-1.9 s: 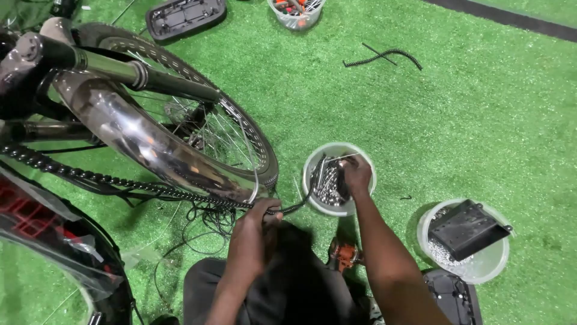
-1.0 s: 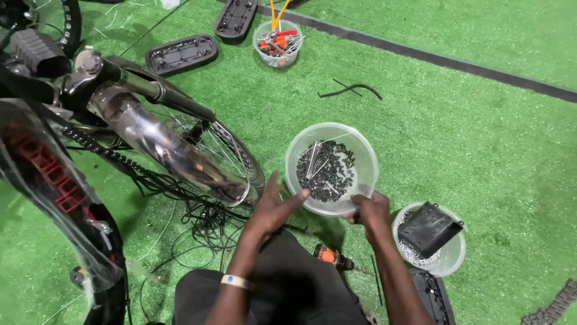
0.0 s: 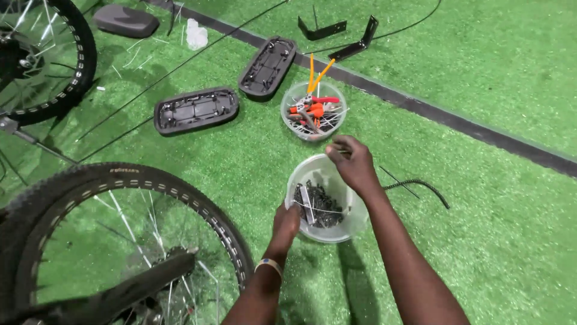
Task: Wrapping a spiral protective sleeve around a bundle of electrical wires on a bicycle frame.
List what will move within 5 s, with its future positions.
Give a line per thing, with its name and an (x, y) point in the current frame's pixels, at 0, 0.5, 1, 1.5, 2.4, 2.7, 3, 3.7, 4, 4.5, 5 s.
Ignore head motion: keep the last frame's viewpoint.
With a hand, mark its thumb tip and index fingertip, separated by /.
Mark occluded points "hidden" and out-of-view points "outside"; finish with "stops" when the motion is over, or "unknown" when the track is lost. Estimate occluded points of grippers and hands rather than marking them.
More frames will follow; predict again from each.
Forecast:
clear plastic tub of black screws: (326, 199) (323, 216) stops
red-handled pruning shears: (308, 103) (301, 114) (283, 168) (259, 258) hidden outside outside outside outside hidden hidden
long black spiral sleeve: (189, 152) (189, 152) (189, 152) (189, 152) (189, 152) (183, 212) (166, 203) (177, 243) (200, 217) (200, 209) (213, 212)
left hand: (301, 208)/(295, 204) (311, 254)/(293, 230) (277, 206)/(269, 200) (256, 214)/(253, 196) (181, 271)/(174, 284) (209, 269)/(207, 263) (181, 283)/(168, 277) outside/(138, 316) (169, 303)/(166, 290) (191, 305)/(188, 295) (205, 318)/(203, 301)
right hand: (327, 152)/(333, 139) (305, 135)/(307, 120) (299, 143)/(310, 141) (289, 227)/(278, 210) (270, 316)/(278, 306) (273, 318)/(270, 323) (297, 297)/(272, 321) (226, 283)/(240, 273) (231, 307)/(242, 312) outside (282, 265)/(286, 153)

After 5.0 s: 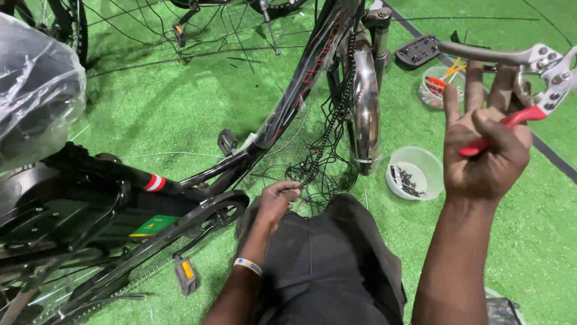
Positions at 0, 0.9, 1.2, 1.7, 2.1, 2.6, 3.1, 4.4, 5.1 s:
red-handled pruning shears: (534, 83) (298, 198) (294, 199) (293, 200) (289, 199) (288, 200) (292, 198) (341, 188) (391, 181)
long black spiral sleeve: (326, 137) (313, 128) (315, 140) (317, 134) (306, 125) (310, 132) (313, 132) (343, 122) (348, 74)
left hand: (297, 195)/(299, 185) (273, 189)/(269, 180) (275, 189)/(273, 177) (276, 190)/(267, 181) (270, 191)/(261, 186) (269, 195)/(265, 188) (274, 186)/(271, 181) (282, 173)/(283, 162) (346, 102)/(338, 87)
right hand: (480, 117)/(518, 63) (302, 225)/(296, 203) (299, 222)/(294, 206) (296, 223)/(291, 206) (294, 220)/(290, 204) (291, 220)/(286, 203) (294, 217)/(288, 200) (330, 197)/(336, 195) (381, 189)/(391, 183)

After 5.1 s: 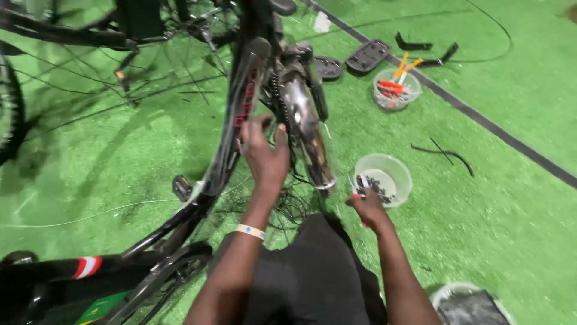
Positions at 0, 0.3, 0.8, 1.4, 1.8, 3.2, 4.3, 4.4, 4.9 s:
red-handled pruning shears: (355, 192) (366, 211) (350, 214) (336, 229) (336, 229) (336, 229) (336, 229) hidden hidden
long black spiral sleeve: (278, 99) (282, 89) (275, 103) (266, 91) (270, 93) (305, 121) (267, 97) stops
bundle of black electrical wires: (290, 203) (290, 203) (281, 196) (280, 187) (284, 196) stops
left hand: (282, 129)/(270, 115) (286, 96)/(274, 88) (269, 102)/(272, 96) (263, 108)/(261, 96) (263, 106)/(265, 106) (268, 110)/(267, 110) (258, 112)/(259, 109) (255, 112)/(256, 109) (260, 120)/(250, 116)
right hand: (347, 202)/(358, 193) (356, 206)/(362, 205) (353, 202)/(359, 197) (274, 103)/(274, 100) (275, 112)/(272, 107) (281, 103)/(287, 93) (277, 111)/(280, 105) (273, 110)/(276, 106) (274, 107)/(279, 101)

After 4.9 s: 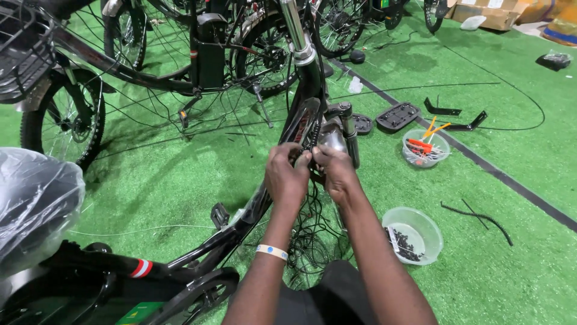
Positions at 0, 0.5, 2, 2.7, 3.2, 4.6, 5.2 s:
long black spiral sleeve: (312, 143) (317, 147) (314, 139) (311, 145) (331, 160) (315, 140) (316, 138)
left hand: (306, 157)/(299, 153) (305, 144)/(311, 157) (304, 151)/(304, 151) (296, 159)/(299, 156) (307, 156)/(304, 150) (308, 161)/(305, 162) (305, 156)/(316, 160)
right hand: (317, 147)/(320, 143) (321, 149)/(322, 147) (316, 152)/(318, 151) (312, 148)/(315, 146) (322, 148)/(323, 140) (316, 149)/(317, 150) (318, 165)/(313, 145)

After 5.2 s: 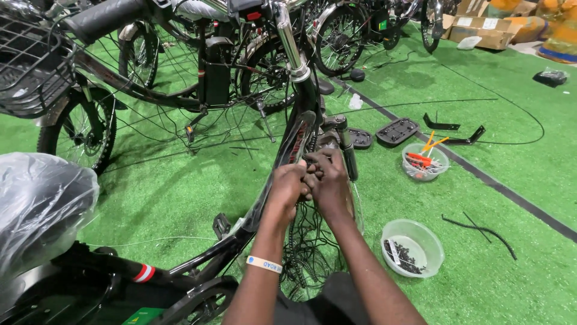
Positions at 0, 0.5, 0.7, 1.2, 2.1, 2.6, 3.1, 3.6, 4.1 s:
long black spiral sleeve: (311, 149) (342, 179) (322, 179) (312, 154) (312, 153) (315, 179) (336, 178) (308, 152) (310, 160)
left hand: (300, 166)/(311, 170) (312, 162)/(311, 163) (307, 165)/(311, 168) (307, 165)/(307, 166) (296, 167)/(296, 169) (305, 176)/(321, 194) (307, 167)/(302, 166) (304, 167)/(302, 164) (299, 171)/(301, 170)
right hand: (313, 175)/(308, 156) (317, 165)/(326, 160) (334, 165)/(325, 159) (318, 172)/(318, 171) (315, 162)/(314, 163) (315, 172)/(310, 155) (318, 175)/(322, 164) (309, 162)/(314, 156) (311, 170)/(312, 168)

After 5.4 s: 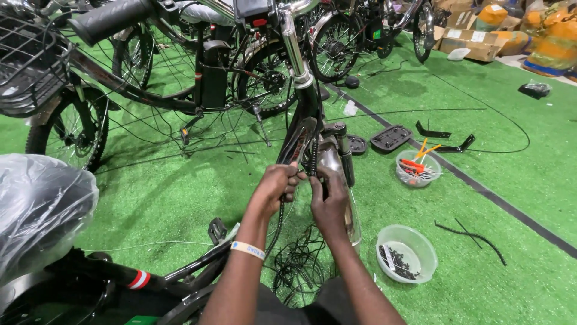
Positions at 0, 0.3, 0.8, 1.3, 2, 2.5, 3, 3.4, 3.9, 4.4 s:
long black spiral sleeve: (311, 167) (318, 183) (338, 183) (314, 163) (305, 177) (302, 179) (303, 168) (307, 170) (307, 178) (308, 169)
bundle of black electrical wires: (299, 257) (305, 257) (309, 253) (311, 252) (308, 259) (304, 264) (303, 260) (306, 260) (308, 257) (302, 261)
left hand: (294, 165)/(302, 177) (306, 183)/(316, 192) (308, 173)/(309, 172) (306, 175)/(305, 178) (303, 201)/(299, 194) (297, 207)/(294, 210) (290, 178)/(295, 184) (295, 179)/(302, 186) (306, 187)/(296, 192) (290, 159)/(292, 160)
right hand: (314, 177)/(318, 169) (315, 176)/(320, 169) (313, 181)/(322, 176) (318, 174)/(316, 172) (307, 180)/(309, 173) (306, 176)/(311, 173) (302, 174)/(303, 171) (309, 173)/(311, 176) (310, 178)/(311, 178) (309, 179)/(316, 173)

